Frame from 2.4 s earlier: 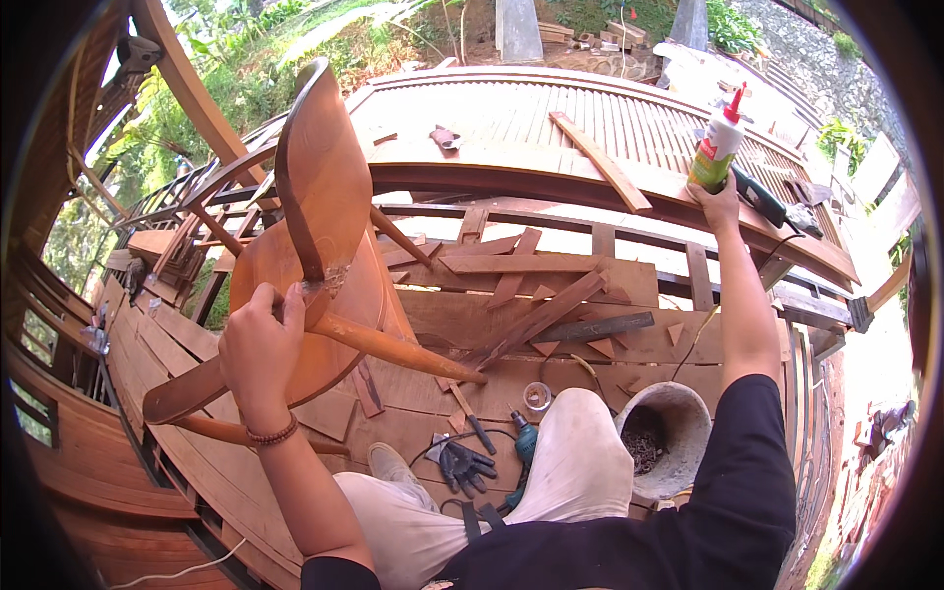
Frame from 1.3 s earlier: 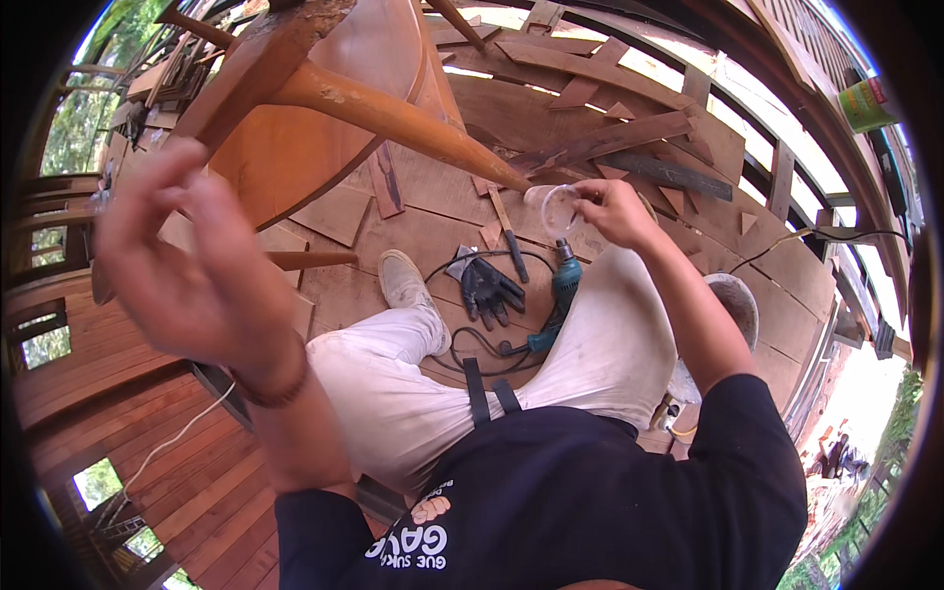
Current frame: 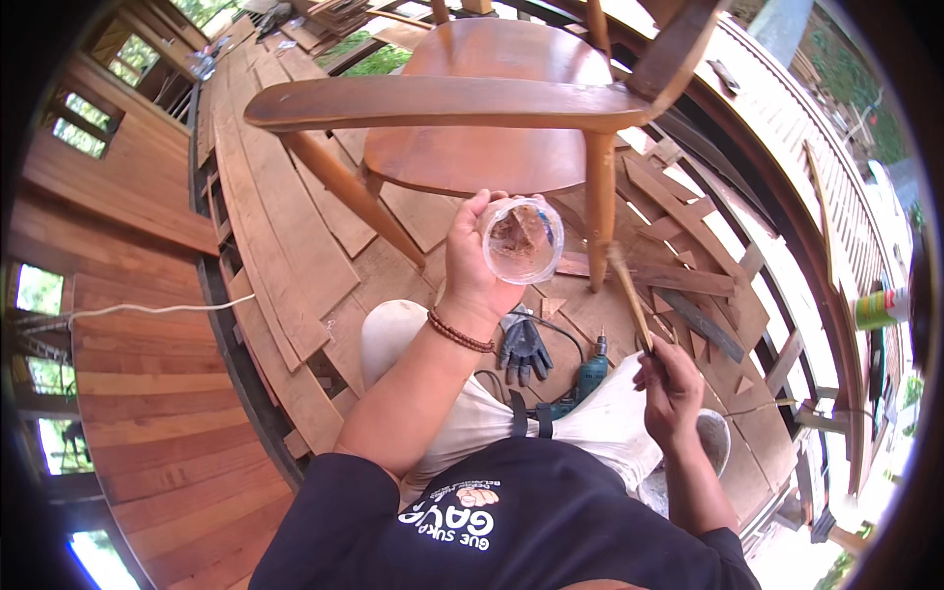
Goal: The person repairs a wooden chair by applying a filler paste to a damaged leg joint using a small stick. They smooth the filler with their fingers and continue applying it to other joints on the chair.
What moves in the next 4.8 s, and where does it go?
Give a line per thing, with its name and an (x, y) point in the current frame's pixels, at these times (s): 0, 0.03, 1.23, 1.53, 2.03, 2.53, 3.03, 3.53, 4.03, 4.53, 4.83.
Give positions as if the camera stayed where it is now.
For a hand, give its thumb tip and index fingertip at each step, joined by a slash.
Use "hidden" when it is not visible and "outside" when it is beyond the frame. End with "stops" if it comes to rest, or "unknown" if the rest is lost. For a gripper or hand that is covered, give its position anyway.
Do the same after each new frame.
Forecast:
clear plastic cup of filler: (521, 240) (524, 240) (620, 288) (624, 296) (632, 304) (623, 301) (620, 298) (614, 297) (615, 294) (631, 297) (617, 302)
flat stick with black handle: (637, 314) (631, 323) (587, 255) (592, 270) (594, 270) (587, 281) (585, 285) (575, 293) (596, 280) (590, 280) (583, 296)
left hand: (478, 192)/(496, 199) (478, 189)/(497, 197) (502, 195)/(516, 198) (505, 199)/(520, 203) (506, 201)/(522, 209) (500, 198)/(519, 201) (504, 199)/(515, 209) (502, 200)/(513, 210) (502, 201)/(511, 209) (507, 204)/(517, 211) (498, 207)/(510, 217)
right hand: (637, 359)/(636, 335) (646, 362)/(645, 334) (639, 323)/(644, 285) (644, 337)/(655, 318) (639, 340)/(649, 312) (629, 343)/(631, 301) (632, 344)/(631, 316) (620, 347)/(609, 306) (634, 350)/(633, 309) (631, 350)/(624, 315) (631, 350)/(618, 310)

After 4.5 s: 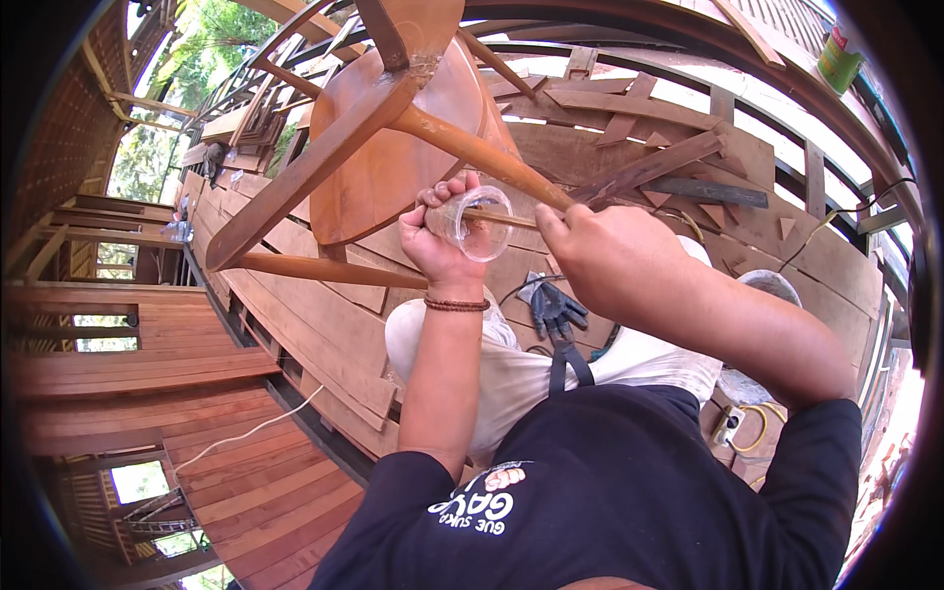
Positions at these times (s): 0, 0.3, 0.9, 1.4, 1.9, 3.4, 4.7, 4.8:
clear plastic cup of filler: (474, 223) (472, 235) (495, 216) (495, 213) (504, 225) (498, 224) (507, 224) (508, 225)
flat stick with black handle: (516, 221) (521, 238) (543, 230) (537, 233) (550, 251) (546, 316) (558, 318) (559, 321)
left hand: (423, 205)/(429, 206) (418, 212)/(429, 214) (453, 184)/(468, 200) (446, 179)/(465, 193) (450, 179)/(471, 196) (468, 215)/(490, 203) (464, 210)/(521, 190) (467, 211)/(523, 191)
right hand: (585, 259)/(564, 231) (586, 259)/(558, 231) (578, 268)/(554, 234) (572, 268)/(548, 233) (580, 274)/(562, 256) (563, 352)/(558, 331) (552, 234)/(529, 221) (549, 234)/(534, 222)

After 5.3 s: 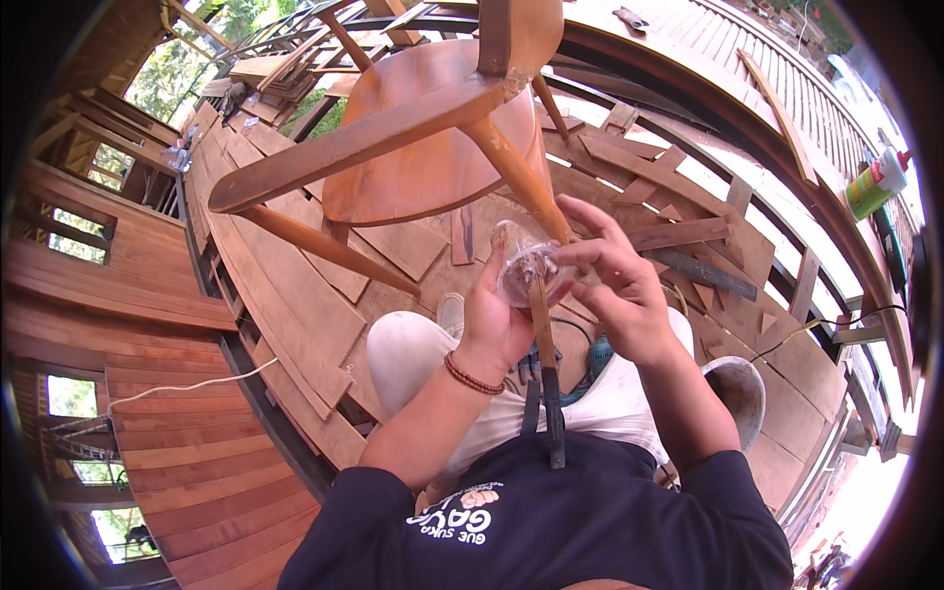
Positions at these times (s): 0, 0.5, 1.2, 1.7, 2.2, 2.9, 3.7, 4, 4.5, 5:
clear plastic cup of filler: (525, 265) (477, 299) (454, 298) stops
flat stick with black handle: (547, 363) (504, 378) (485, 374) stops
left hand: (489, 240)/(542, 235) (444, 279)/(482, 271) (425, 288)/(464, 270) stops
right hand: (578, 292)/(554, 257) (504, 156)/(533, 87) (500, 154)/(519, 91) (487, 146)/(518, 82) (502, 149)/(524, 89) (492, 154)/(506, 94) (501, 142)/(512, 84) (492, 150)/(511, 92) (494, 157)/(511, 97) (501, 158)/(510, 95)

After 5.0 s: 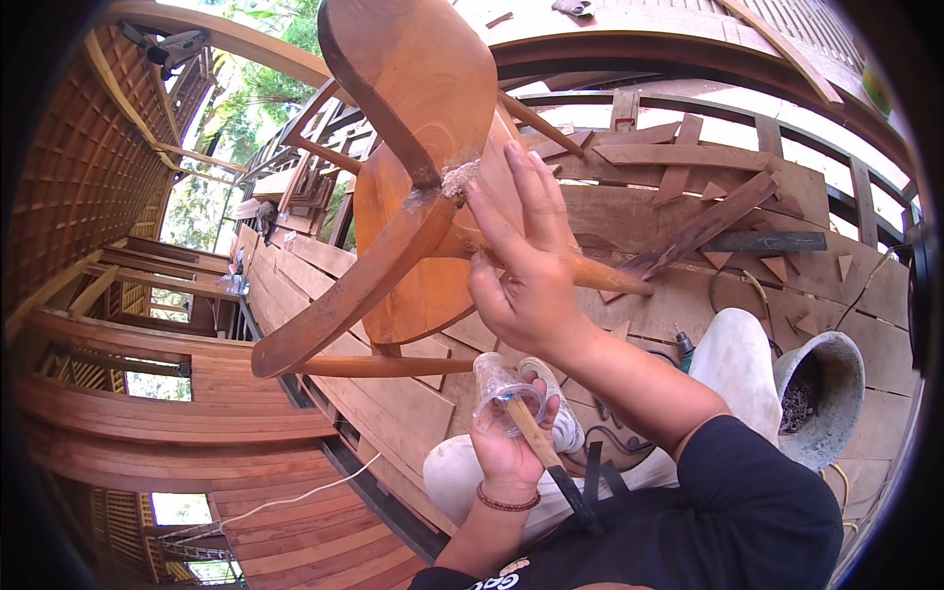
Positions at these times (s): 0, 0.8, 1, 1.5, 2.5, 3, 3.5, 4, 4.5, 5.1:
clear plastic cup of filler: (504, 395) (502, 394) (503, 394) (506, 393) (533, 377) (534, 377) (535, 373) (535, 374) (526, 390) (515, 397)
flat stick with black handle: (552, 463) (550, 461) (549, 459) (552, 461) (577, 451) (599, 466) (593, 461) (593, 468) (566, 455) (552, 459)
left hand: (478, 393)/(507, 366) (476, 391)/(501, 367) (477, 390)/(502, 367) (478, 390)/(505, 365) (494, 369)/(533, 350) (508, 359)/(539, 341) (504, 363)/(533, 341) (507, 365)/(539, 336) (490, 379)/(520, 363) (481, 387)/(506, 370)
right hand: (497, 252)/(470, 188) (500, 251)/(479, 193) (503, 256)/(475, 195) (502, 253)/(472, 191) (584, 404)/(568, 387) (565, 399)/(554, 367) (555, 397)/(548, 374) (557, 404)/(553, 383) (555, 328)/(529, 267) (471, 263)/(475, 178)

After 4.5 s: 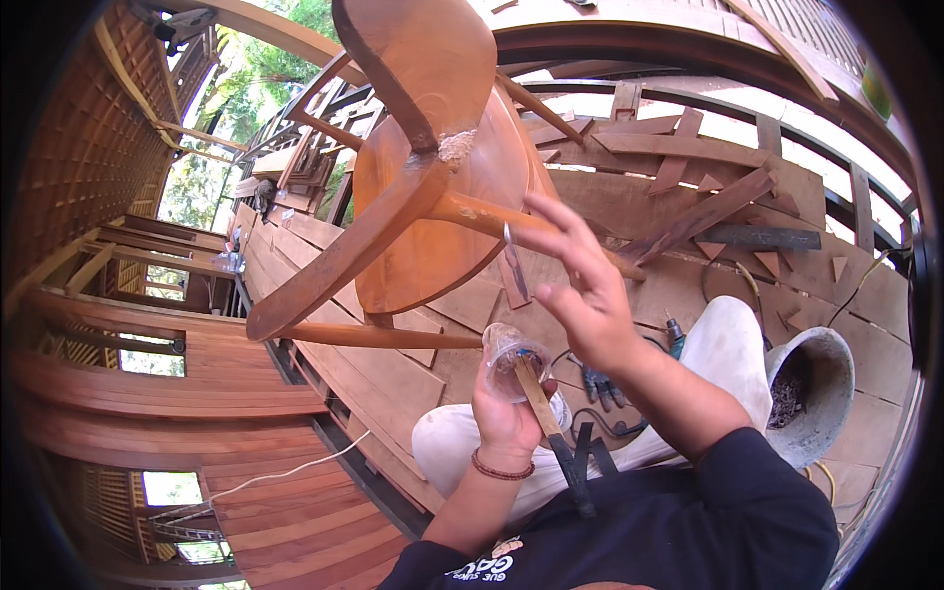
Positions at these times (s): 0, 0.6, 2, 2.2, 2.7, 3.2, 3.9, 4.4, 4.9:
clear plastic cup of filler: (513, 363) (503, 370) (503, 370) (503, 371) (499, 371) (499, 369) (505, 365) (551, 319) (549, 350)
flat stick with black handle: (552, 431) (538, 434) (539, 437) (539, 437) (536, 436) (535, 436) (541, 429) (568, 398) (484, 489)
left hand: (478, 351)/(508, 336) (469, 358)/(494, 342) (470, 362)/(497, 346) (470, 362)/(496, 346) (469, 361)/(494, 345) (469, 361)/(492, 346) (478, 356)/(500, 342) (524, 307)/(555, 296) (500, 337)/(591, 337)
right hand: (542, 296)/(517, 235) (462, 232)/(468, 149) (440, 227)/(449, 149) (434, 231)/(441, 150) (434, 240)/(437, 163) (445, 235)/(437, 169) (469, 231)/(448, 178) (593, 292)/(596, 229) (664, 394)/(682, 344)

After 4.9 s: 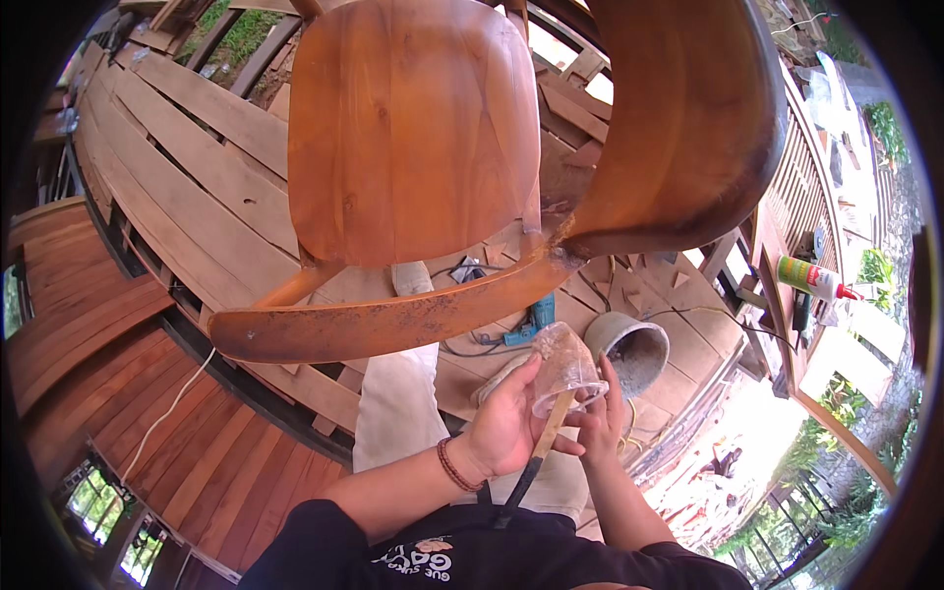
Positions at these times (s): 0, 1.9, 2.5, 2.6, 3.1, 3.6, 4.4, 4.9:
clear plastic cup of filler: (565, 370) (400, 337) (383, 329) (381, 329) (394, 284) (440, 287) (411, 320) (421, 334)
flat stick with black handle: (538, 451) hidden hidden hidden (361, 364) (445, 405) (470, 445) (480, 439)
left hand: (530, 353)/(586, 365) (344, 296)/(433, 318) (332, 281)/(428, 313) (331, 280)/(428, 313) (350, 264)/(429, 289) (383, 276)/(463, 270) (373, 328)/(438, 300) (380, 347)/(441, 319)
right hand: (596, 384)/(602, 350) (565, 354)/(534, 272) (570, 351)/(546, 260) (555, 364)/(526, 272) (537, 366)/(535, 280) (474, 368)/(472, 304) (505, 489)/(524, 413) (509, 480)/(517, 413)

